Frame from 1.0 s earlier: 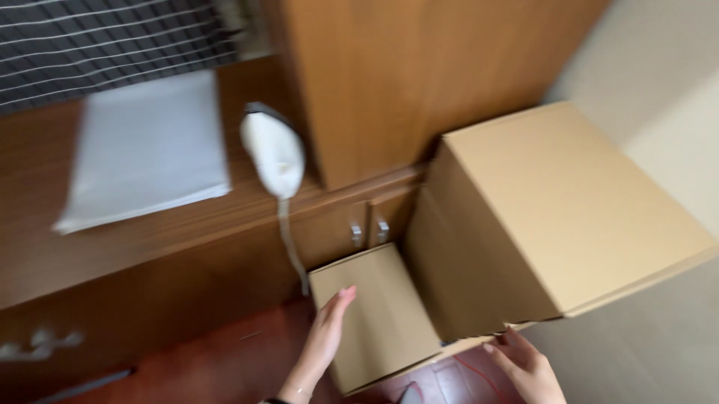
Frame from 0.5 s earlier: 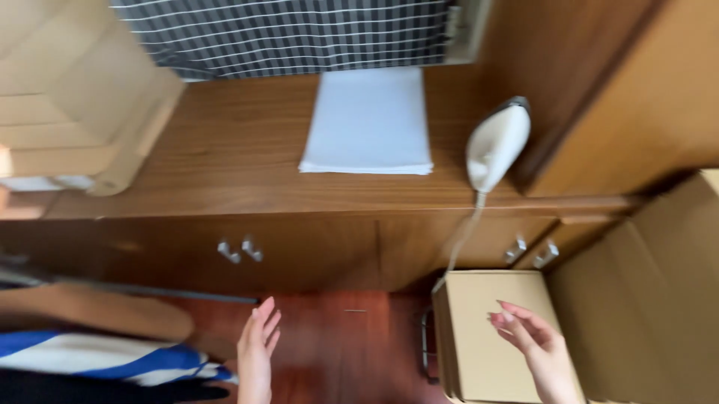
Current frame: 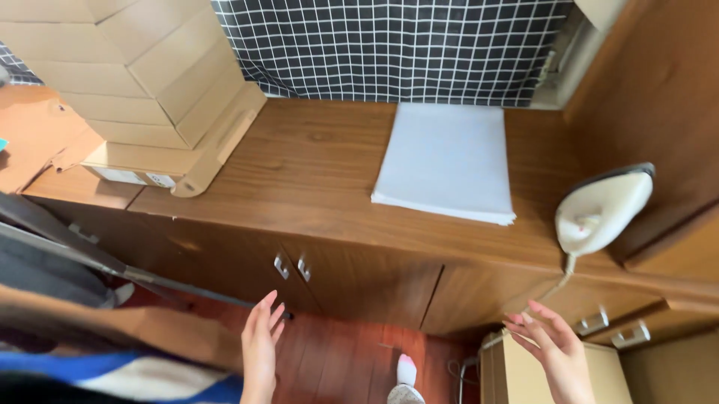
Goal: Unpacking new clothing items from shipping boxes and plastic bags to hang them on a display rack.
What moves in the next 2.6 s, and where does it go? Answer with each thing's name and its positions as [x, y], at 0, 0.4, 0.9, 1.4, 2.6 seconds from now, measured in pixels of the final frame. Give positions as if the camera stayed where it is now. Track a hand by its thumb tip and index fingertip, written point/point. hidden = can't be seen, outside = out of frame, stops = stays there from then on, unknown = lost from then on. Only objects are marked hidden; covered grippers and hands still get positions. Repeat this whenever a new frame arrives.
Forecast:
flat brown cardboard box: [567, 384] [567, 384] [567, 384] [567, 384] outside
left hand: [262, 304]/[274, 293] [276, 228]/[277, 221] [320, 196]/[320, 192] [382, 156]/[385, 157] [492, 344]/[487, 320]
right hand: [528, 320]/[527, 304] [497, 217]/[492, 210] [500, 193]/[498, 193] [531, 220]/[532, 221] outside

